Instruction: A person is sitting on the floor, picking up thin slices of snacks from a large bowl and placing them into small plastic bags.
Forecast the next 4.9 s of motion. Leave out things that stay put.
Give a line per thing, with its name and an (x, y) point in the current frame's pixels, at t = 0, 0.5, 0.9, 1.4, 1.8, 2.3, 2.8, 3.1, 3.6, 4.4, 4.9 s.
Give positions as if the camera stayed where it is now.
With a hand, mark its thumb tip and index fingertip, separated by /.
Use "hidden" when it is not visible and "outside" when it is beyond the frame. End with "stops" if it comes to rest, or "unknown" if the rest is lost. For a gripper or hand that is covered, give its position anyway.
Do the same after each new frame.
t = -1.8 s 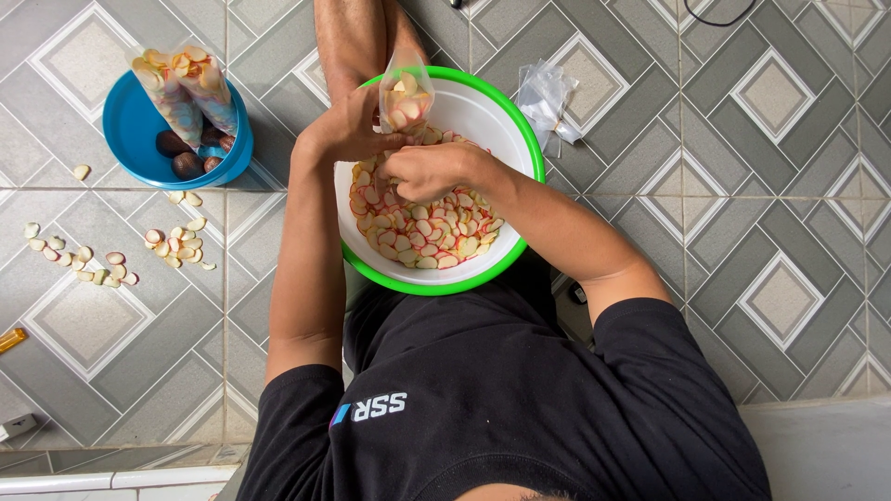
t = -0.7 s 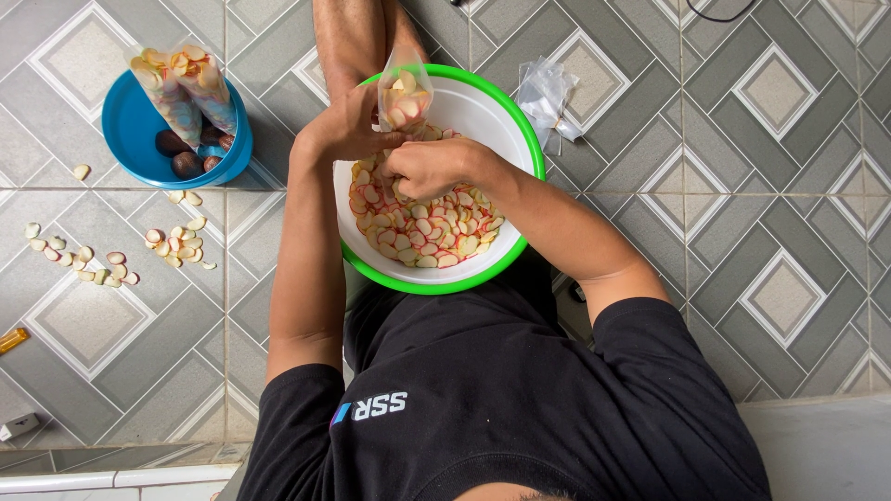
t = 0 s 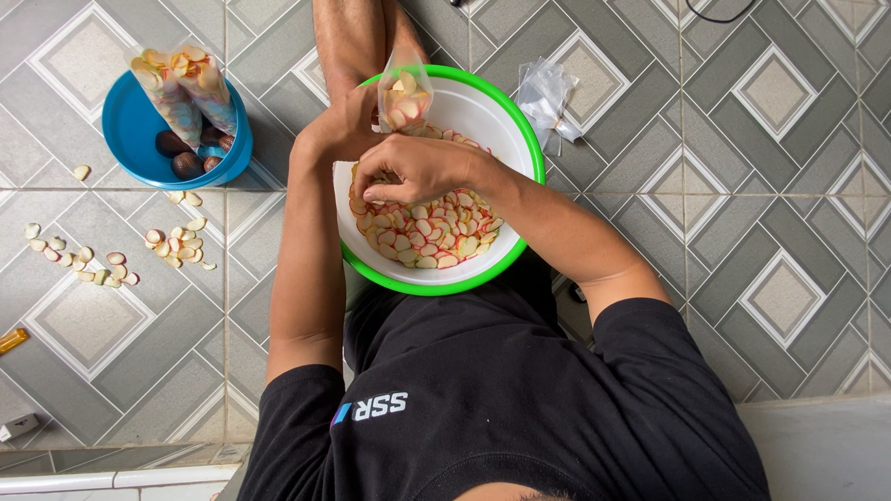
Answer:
left hand: (391, 139)/(397, 97) (399, 149)/(397, 94) (399, 151)/(403, 96) (402, 154)/(398, 105) (402, 153)/(400, 106) (398, 155)/(401, 103) (400, 153)/(399, 99) (394, 140)/(406, 96) (401, 147)/(403, 96) (406, 144)/(397, 123) (405, 144)/(401, 118)
right hand: (371, 199)/(365, 202) (394, 86)/(379, 75) (390, 64)/(389, 44) (418, 68)/(385, 56) (423, 76)/(384, 53) (425, 87)/(380, 64) (416, 89)/(386, 64) (386, 208)/(375, 214) (408, 225)/(370, 202) (391, 231)/(360, 214) (395, 235)/(379, 230)

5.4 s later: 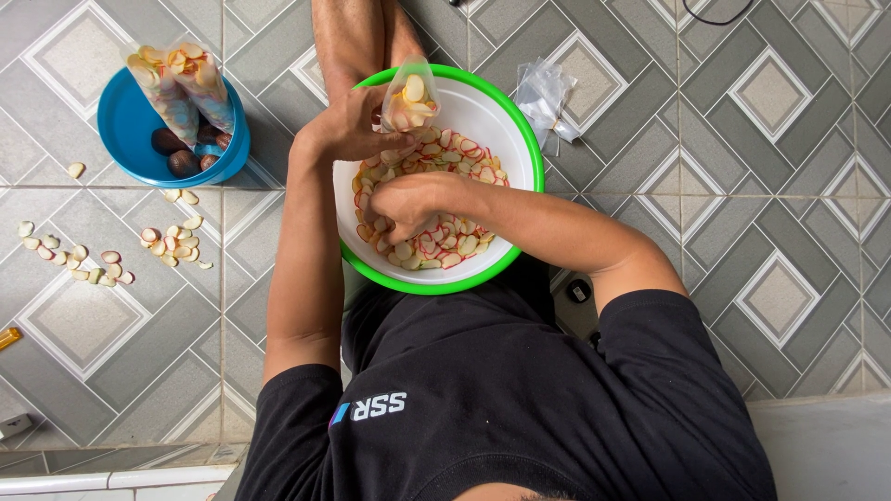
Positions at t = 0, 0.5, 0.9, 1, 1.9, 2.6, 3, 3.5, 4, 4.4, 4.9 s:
right hand: (395, 240)/(385, 230) (397, 235)/(387, 231) (389, 230)/(390, 229) (387, 232)/(387, 230) (382, 228)/(393, 229) (381, 121)/(377, 128) (430, 60)/(418, 61) (419, 69)/(397, 41) (437, 70)/(403, 51) (436, 81)/(414, 84) (419, 62)/(405, 63)

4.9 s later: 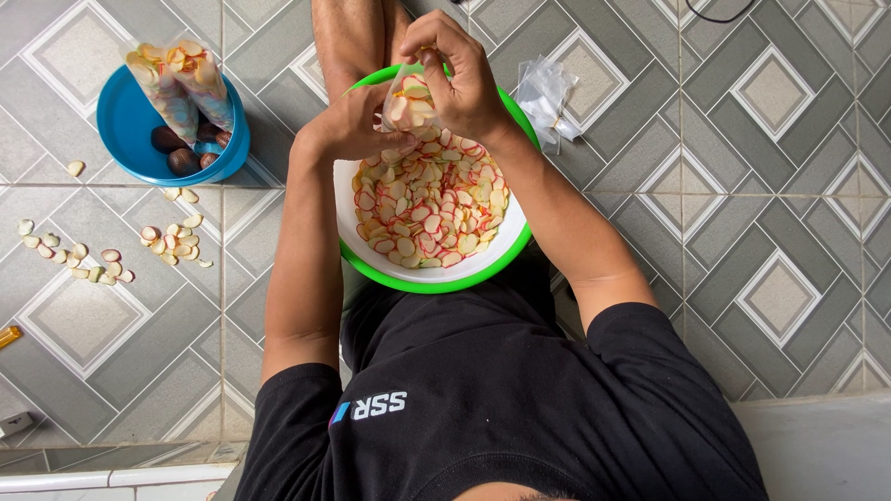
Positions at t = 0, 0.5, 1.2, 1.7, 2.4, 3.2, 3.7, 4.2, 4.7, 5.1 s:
handful of red-edged snack slices: hidden hidden hidden hidden hidden hidden hidden (370, 176) (367, 169) (407, 119)
right hand: (419, 56)/(406, 57) (422, 68)/(394, 44) (398, 216)/(367, 184) (404, 230)/(386, 216) (393, 207)/(388, 215) (391, 199)/(383, 203) (386, 192)/(398, 196) (379, 183)/(393, 191) (362, 181)/(386, 184) (378, 134)/(406, 138)

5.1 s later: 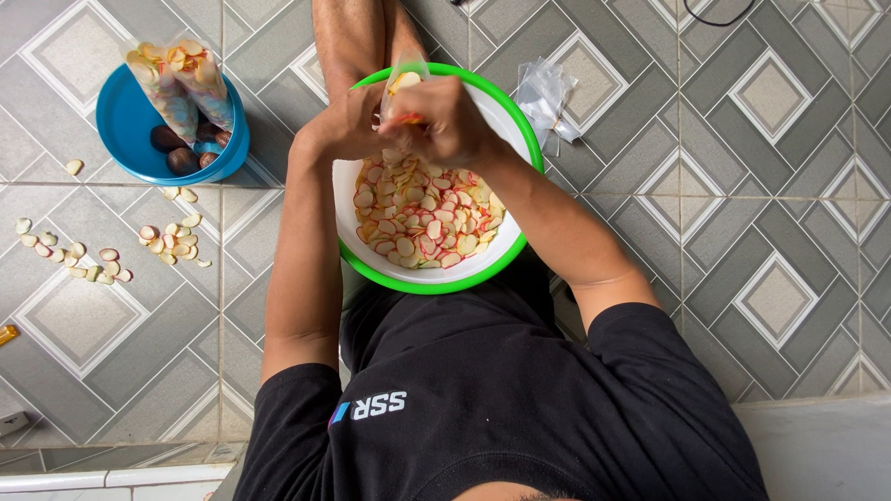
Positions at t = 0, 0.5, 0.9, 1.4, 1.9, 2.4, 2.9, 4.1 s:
small clear plastic bag of snack slices: (402, 92) (406, 104) (407, 104) (403, 94) (409, 88) (409, 86) (409, 106) (410, 108)
handful of red-edged snack slices: (408, 120) (438, 57) (433, 58) (401, 161) (407, 162) (403, 160) hidden hidden
right hand: (379, 134)/(407, 138) (405, 56)/(440, 84) (404, 58)/(438, 83) (377, 177)/(401, 168) (382, 172)/(404, 166) (387, 185)/(403, 167) (424, 58)/(413, 75) (396, 124)/(394, 118)

